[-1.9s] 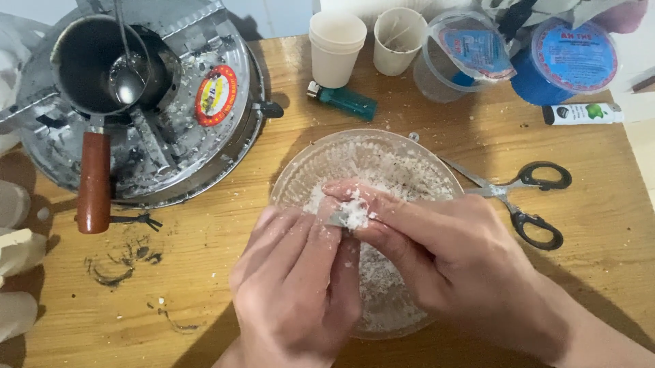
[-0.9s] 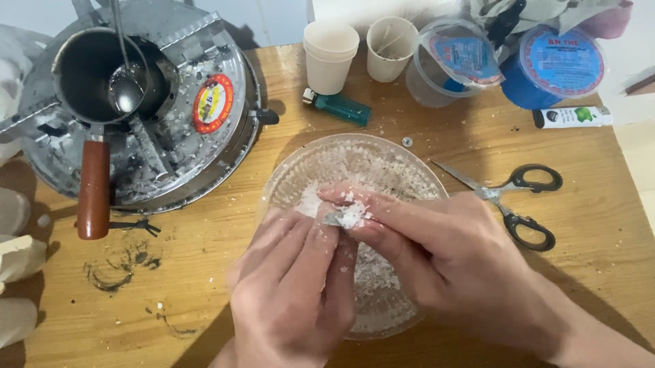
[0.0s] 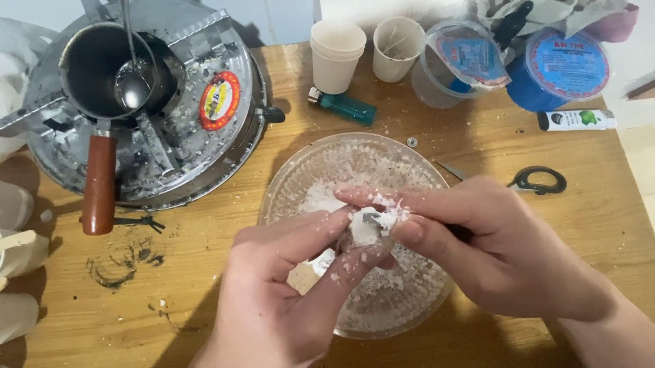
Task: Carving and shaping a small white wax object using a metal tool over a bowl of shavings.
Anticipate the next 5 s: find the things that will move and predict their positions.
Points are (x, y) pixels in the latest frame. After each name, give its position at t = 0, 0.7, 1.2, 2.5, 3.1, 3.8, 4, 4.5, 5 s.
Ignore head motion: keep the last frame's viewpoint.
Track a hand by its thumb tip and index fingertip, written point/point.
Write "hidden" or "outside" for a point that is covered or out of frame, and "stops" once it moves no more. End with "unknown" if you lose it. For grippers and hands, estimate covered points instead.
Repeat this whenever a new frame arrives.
small white wax piece: (363, 229) (362, 223) (360, 226) (368, 232) (372, 267) (371, 263) (364, 251) (361, 233) (361, 241)
metal utility knife: (391, 218) (378, 214) (396, 202) (393, 212) (400, 266) (391, 246) (390, 235) (391, 243) (382, 240)
left hand: (381, 252)/(391, 247) (365, 234)/(346, 264) (361, 249)/(340, 216) (371, 255)/(360, 232) (386, 292)/(393, 315) (385, 285)/(391, 301) (383, 269)/(381, 293) (363, 247)/(373, 258) (369, 255)/(378, 256)
right hand: (403, 232)/(350, 200) (375, 226)/(345, 208) (413, 219)/(363, 186) (414, 231)/(366, 239) (414, 275)/(409, 298) (408, 259)/(351, 230) (406, 243)/(365, 207) (390, 257)/(348, 198) (383, 248)/(343, 202)

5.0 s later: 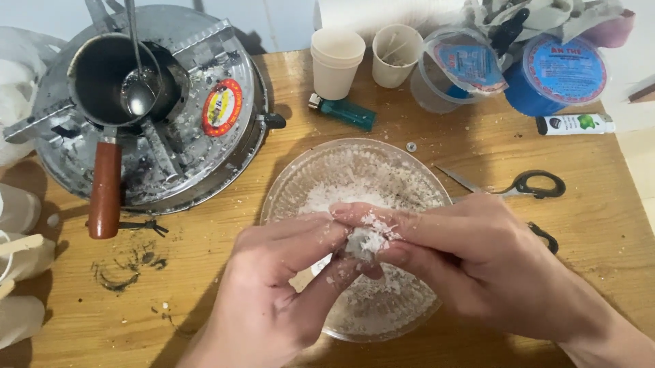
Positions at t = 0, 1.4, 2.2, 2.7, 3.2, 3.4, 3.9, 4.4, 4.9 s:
small white wax piece: (360, 245) (364, 237) (360, 230) (361, 234) (359, 226) (362, 227) (347, 221) stops
metal utility knife: (381, 244) (393, 239) (373, 230) (384, 240) (375, 219) (384, 214) (370, 242) (361, 241) (353, 232)
left hand: (368, 260)/(377, 260) (363, 250)/(369, 251) (359, 243)/(368, 245) (357, 243)/(357, 249) (361, 243)/(352, 257) (354, 232)/(358, 218) (344, 228)/(342, 207) (339, 239)/(337, 210) (337, 229)/(334, 199)
right hand: (382, 253)/(343, 207) (397, 254)/(346, 206) (379, 242)/(374, 257) (385, 251)/(344, 197) (373, 229)/(338, 204) (394, 233)/(344, 194) (371, 256)/(342, 189) (371, 245)/(351, 191) (366, 238)/(349, 190)

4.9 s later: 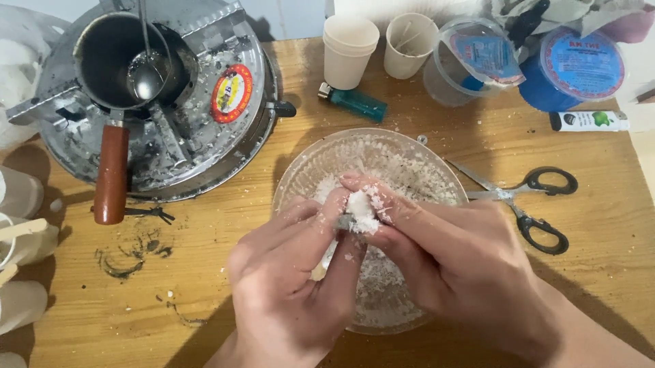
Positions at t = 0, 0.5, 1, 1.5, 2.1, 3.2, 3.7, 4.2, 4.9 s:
small white wax piece: (359, 208) (362, 201) (332, 195) (325, 200) (334, 204) (334, 206) (333, 208) (339, 204) (353, 206)
metal utility knife: (366, 224) (370, 210) (390, 202) (420, 188) (424, 198) (438, 192) (437, 191) (447, 189) (413, 207)
left hand: (350, 220)/(349, 190) (353, 215)/(347, 185) (331, 202)/(326, 180) (324, 213)/(319, 189) (328, 218)/(327, 196) (327, 217)/(328, 189) (330, 218)/(329, 200) (331, 215)/(330, 200) (346, 227)/(343, 197)
right hand: (380, 230)/(363, 181) (375, 228)/(369, 216) (415, 196)/(396, 167) (419, 186)/(460, 166) (410, 205)/(453, 193) (393, 231)/(439, 168) (404, 196)/(443, 171) (443, 172)/(451, 166) (409, 219)/(384, 167)

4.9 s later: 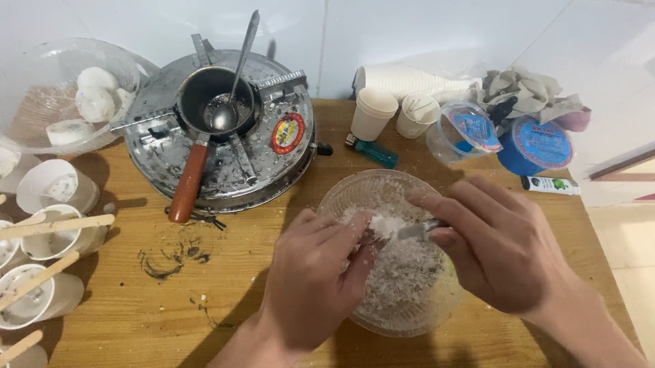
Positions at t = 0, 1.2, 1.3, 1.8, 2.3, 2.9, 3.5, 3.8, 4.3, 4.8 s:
small white wax piece: (381, 226) (397, 240) (395, 237) (389, 232) (393, 233) (400, 239) (393, 233) stops
metal utility knife: (430, 227) (421, 256) (424, 247) (427, 244) (451, 226) (443, 252) (435, 247) (440, 246) (433, 258) (438, 255)
left hand: (375, 242)/(373, 219) (384, 255)/(388, 230) (382, 251)/(392, 227) (380, 248)/(381, 221) (386, 248)/(387, 222) (379, 254)/(395, 228) (380, 247)/(384, 225) (369, 250)/(387, 224) (381, 244)/(389, 221) (373, 245)/(386, 221)
right hand: (428, 234)/(408, 197) (413, 264)/(406, 210) (430, 258)/(414, 206) (413, 250)/(414, 205) (431, 248)/(424, 210) (417, 262)/(416, 253) (402, 266)/(412, 243) (413, 252)/(413, 241) (421, 254)/(418, 258) (419, 261)/(411, 248)

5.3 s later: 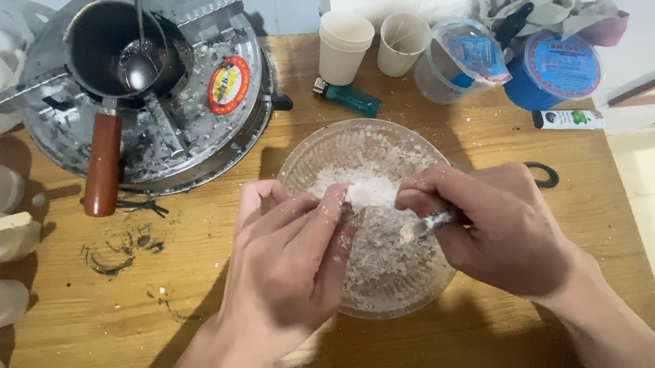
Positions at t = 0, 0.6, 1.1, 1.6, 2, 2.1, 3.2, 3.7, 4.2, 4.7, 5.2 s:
small white wax piece: (357, 197) (368, 205) (368, 203) (368, 202) (368, 210) (368, 211) (370, 217) (368, 220) (370, 219) (371, 219) (359, 211)
metal utility knife: (437, 221) (424, 256) (415, 253) (410, 208) (388, 222) (387, 222) (388, 234) (380, 235) (382, 230) (377, 239) (363, 226)
left hand: (347, 222)/(345, 190) (333, 223)/(352, 194) (322, 241)/(349, 192) (348, 224)/(355, 191) (353, 234)/(354, 195) (359, 235)/(356, 197) (345, 227)/(354, 201) (347, 240)/(356, 214) (352, 245)/(358, 212) (354, 241)/(357, 209) (352, 237)/(350, 199)
right hand: (408, 204)/(412, 211) (391, 217)/(391, 202) (405, 212)/(396, 216) (416, 224)/(382, 174) (398, 229)/(367, 184) (396, 228)/(368, 183) (392, 238)/(366, 183) (390, 239)/(364, 190) (395, 238)/(366, 186) (392, 241)/(365, 189) (378, 229)/(360, 179)

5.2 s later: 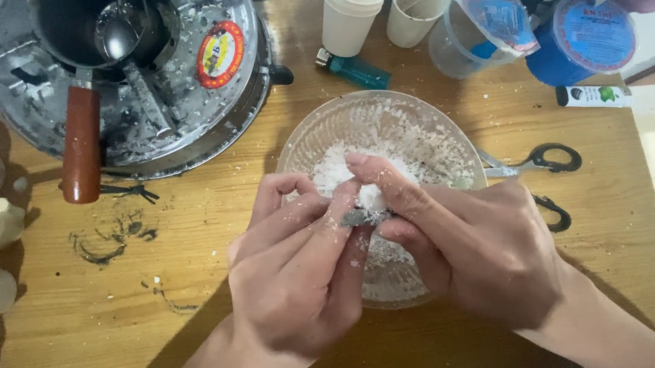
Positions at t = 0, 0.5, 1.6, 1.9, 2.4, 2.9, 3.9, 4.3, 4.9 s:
small white wax piece: (370, 199) (369, 190) (415, 181) (409, 178) (422, 208) (405, 206) (403, 216) (405, 221) (393, 203)
metal utility knife: (375, 217) (373, 204) (415, 199) (403, 185) (475, 180) (439, 216) (422, 237) (414, 243) (391, 222)
left hand: (362, 229)/(360, 186) (362, 220)/(356, 231) (414, 198)/(408, 172) (413, 197)/(399, 177) (428, 226)/(426, 205) (393, 221)/(400, 191) (394, 227)/(384, 237) (391, 225)/(354, 259) (388, 225)/(384, 199)
right hand: (391, 220)/(371, 164) (384, 212)/(370, 172) (424, 204)/(409, 140) (429, 198)/(391, 145) (488, 204)/(422, 138) (443, 222)/(401, 173) (430, 237)/(396, 174) (420, 234)/(390, 177) (406, 223)/(385, 173)

